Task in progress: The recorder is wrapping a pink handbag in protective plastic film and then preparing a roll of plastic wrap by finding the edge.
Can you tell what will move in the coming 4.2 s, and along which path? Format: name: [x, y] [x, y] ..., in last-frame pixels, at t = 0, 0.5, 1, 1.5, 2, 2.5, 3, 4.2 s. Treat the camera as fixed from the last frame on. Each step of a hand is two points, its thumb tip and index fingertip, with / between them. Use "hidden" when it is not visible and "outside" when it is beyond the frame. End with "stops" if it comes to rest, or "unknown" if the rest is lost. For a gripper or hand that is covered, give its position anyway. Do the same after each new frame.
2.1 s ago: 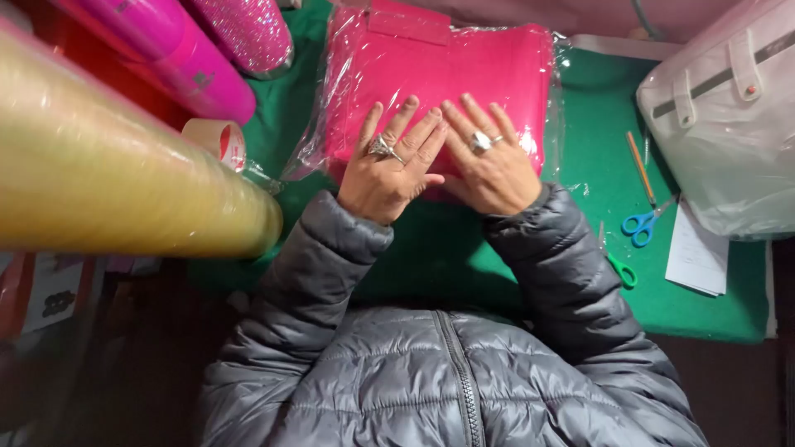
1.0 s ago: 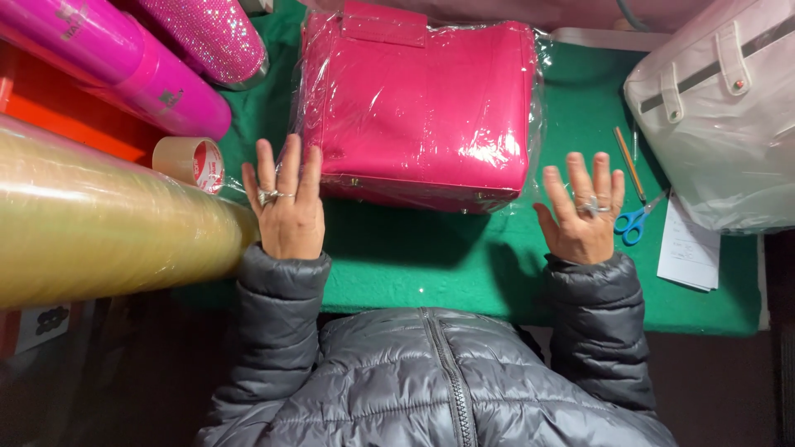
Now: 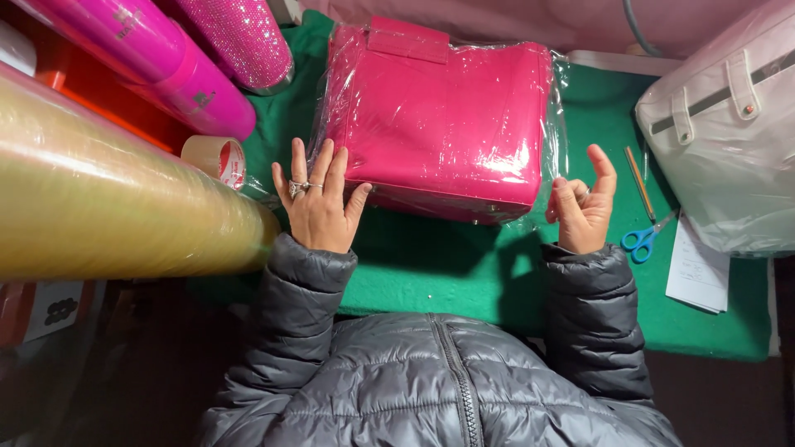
pink handbag wrapped in clear plastic film: [435, 124] [435, 124] [427, 109] [425, 116] [431, 124] stops
left hand: [370, 184]/[342, 151] [346, 177]/[291, 139] [280, 162]/[300, 157] [276, 157]/[300, 172] [288, 167]/[303, 180] [269, 151]/[307, 147] [309, 145]/[315, 159] [307, 76]/[321, 108]
right hand: [560, 182]/[594, 148] [563, 184]/[585, 157] [578, 184]/[545, 175] [573, 175]/[554, 191] [588, 180]/[569, 197] [644, 161]/[587, 163] [558, 150]/[553, 172] [549, 80]/[536, 111]

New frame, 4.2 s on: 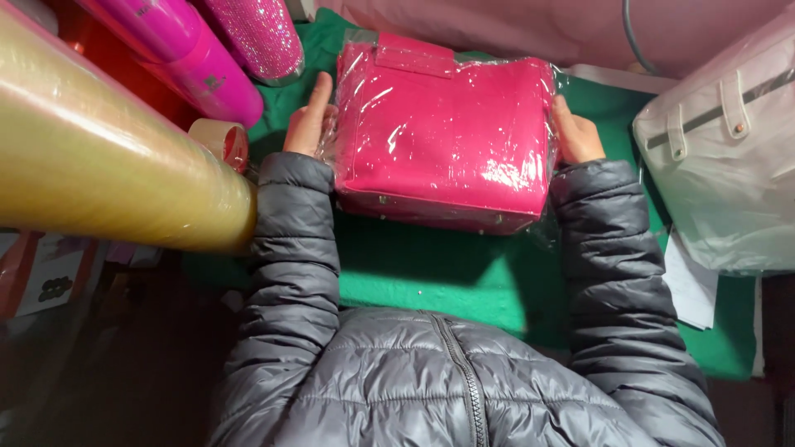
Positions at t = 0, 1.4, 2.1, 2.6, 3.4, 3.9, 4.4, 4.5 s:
pink handbag wrapped in clear plastic film: [442, 137] [480, 182] [482, 174] [487, 156] [501, 131] [505, 126] [492, 132] [498, 135]
left hand: [321, 82]/[332, 114] [378, 95]/[372, 116] [351, 87]/[370, 111] [384, 111]/[371, 76] [451, 161]/[396, 57] [512, 103]/[467, 4] [468, 234]/[429, 182] [472, 232]/[433, 172]
right hand: [561, 100]/[545, 130] [599, 126]/[586, 141] [629, 130]/[593, 152] [598, 160]/[599, 133] [680, 216]/outside [516, 139]/[586, 60] [762, 136]/[674, 83] [739, 140]/[640, 96]

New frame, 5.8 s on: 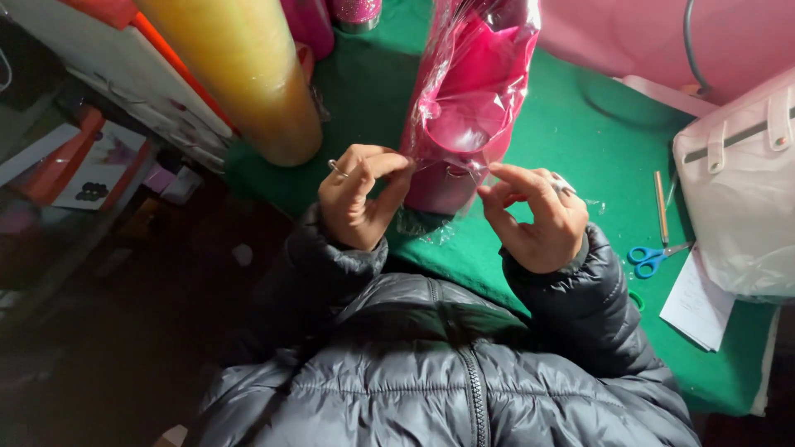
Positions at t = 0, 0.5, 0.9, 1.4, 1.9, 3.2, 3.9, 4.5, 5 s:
pink handbag wrapped in clear plastic film: [467, 109] [450, 99] [454, 97] [447, 112] [440, 111] [438, 109] [443, 111] [463, 133] [469, 137]
left hand: [409, 172]/[402, 162] [412, 192]/[418, 177] [416, 200]/[421, 168] [431, 206]/[407, 179] [417, 212]/[406, 205] [406, 193]/[370, 171] [422, 191]/[414, 175] [435, 237]/[404, 214] [428, 220]/[426, 210]
right hand: [483, 194]/[496, 166] [449, 200]/[447, 186] [442, 213]/[442, 210] [439, 221]/[448, 225] [431, 241]/[437, 236] [428, 183]/[416, 173] [431, 177]/[431, 177] [476, 246]/[516, 228] [453, 224]/[461, 214]

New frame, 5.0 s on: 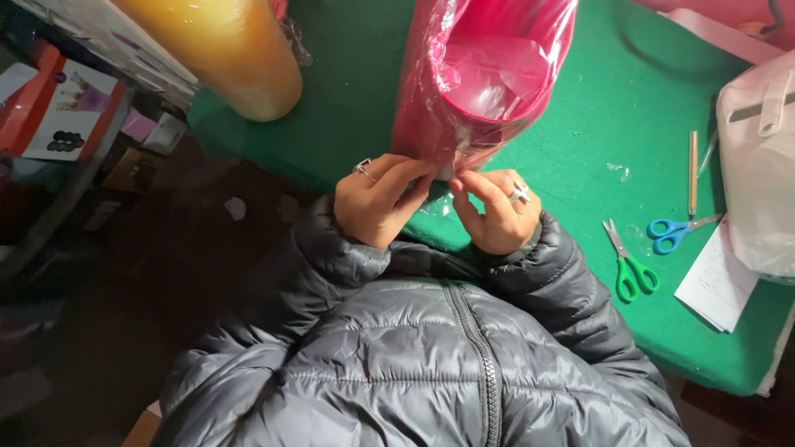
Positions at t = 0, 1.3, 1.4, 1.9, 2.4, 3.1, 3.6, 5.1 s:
pink handbag wrapped in clear plastic film: [479, 79] [470, 80] [470, 81] [473, 84] [478, 97] [478, 97] [485, 100] [493, 100]
left hand: [426, 178]/[424, 168] [439, 169]/[426, 162] [438, 166]/[427, 159] [437, 169]/[431, 159] [425, 198]/[396, 179] [382, 203]/[398, 193] [390, 195]/[408, 182] [420, 190]/[421, 183]
right hand: [454, 183]/[464, 173] [447, 193]/[432, 176] [441, 192]/[431, 178] [441, 189]/[440, 178] [445, 196]/[468, 192] [484, 216]/[475, 206] [491, 204]/[468, 188] [459, 203]/[475, 194]

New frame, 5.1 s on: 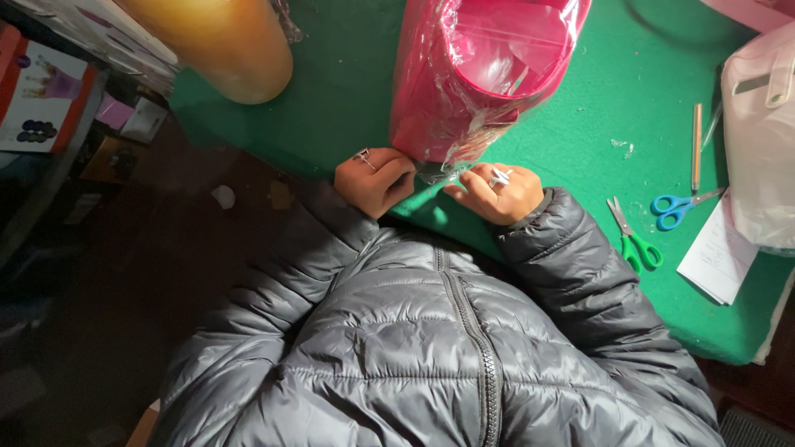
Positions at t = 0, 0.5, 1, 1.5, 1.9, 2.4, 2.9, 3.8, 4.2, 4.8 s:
pink handbag wrapped in clear plastic film: [482, 77] [478, 75] [476, 72] [472, 71] [472, 67] [475, 69] [474, 69] [480, 52] [432, 28] outside
left hand: [409, 176]/[409, 169] [407, 169]/[408, 163] [434, 177]/[379, 125] [429, 150]/[361, 98] [427, 152]/[369, 101] [428, 151]/[372, 100] [426, 152]/[372, 100] [459, 210]/[377, 95] [423, 191]/[327, 66] [415, 168]/[278, 78]
right hand: [451, 187]/[467, 178] [459, 171]/[463, 172] [457, 163]/[468, 161] [455, 163]/[477, 166] [454, 164]/[485, 174] [461, 176]/[500, 177] [459, 172]/[503, 179] [545, 139]/[534, 68] [504, 171]/[460, 111] outside

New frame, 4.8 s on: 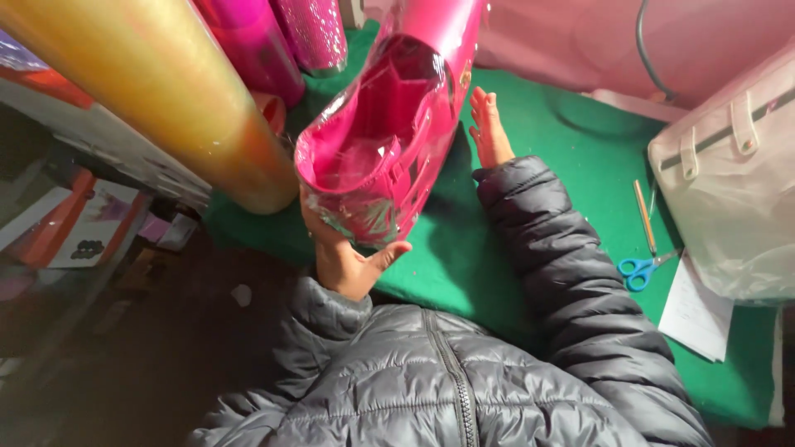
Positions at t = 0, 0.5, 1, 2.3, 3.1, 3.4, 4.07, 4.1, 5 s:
pink handbag wrapped in clear plastic film: [397, 127] [391, 117] [458, 128] [459, 116] [460, 109] [455, 116] stops
left hand: [409, 248]/[306, 189] [399, 233]/[290, 182] [379, 208]/[329, 130] [399, 131]/[330, 55] [430, 123]/[410, 76] [425, 126]/[409, 77] [417, 128]/[409, 77] [416, 128]/[409, 77] [410, 118]/[405, 71]
right hand: [494, 96]/[476, 89] [487, 73]/[450, 60] [571, 143]/[552, 116] [587, 153]/[572, 125] [566, 124]/[571, 126] [574, 120]/[582, 124] [538, 160]/[541, 149] [538, 160]/[541, 150] [529, 186]/[530, 168]

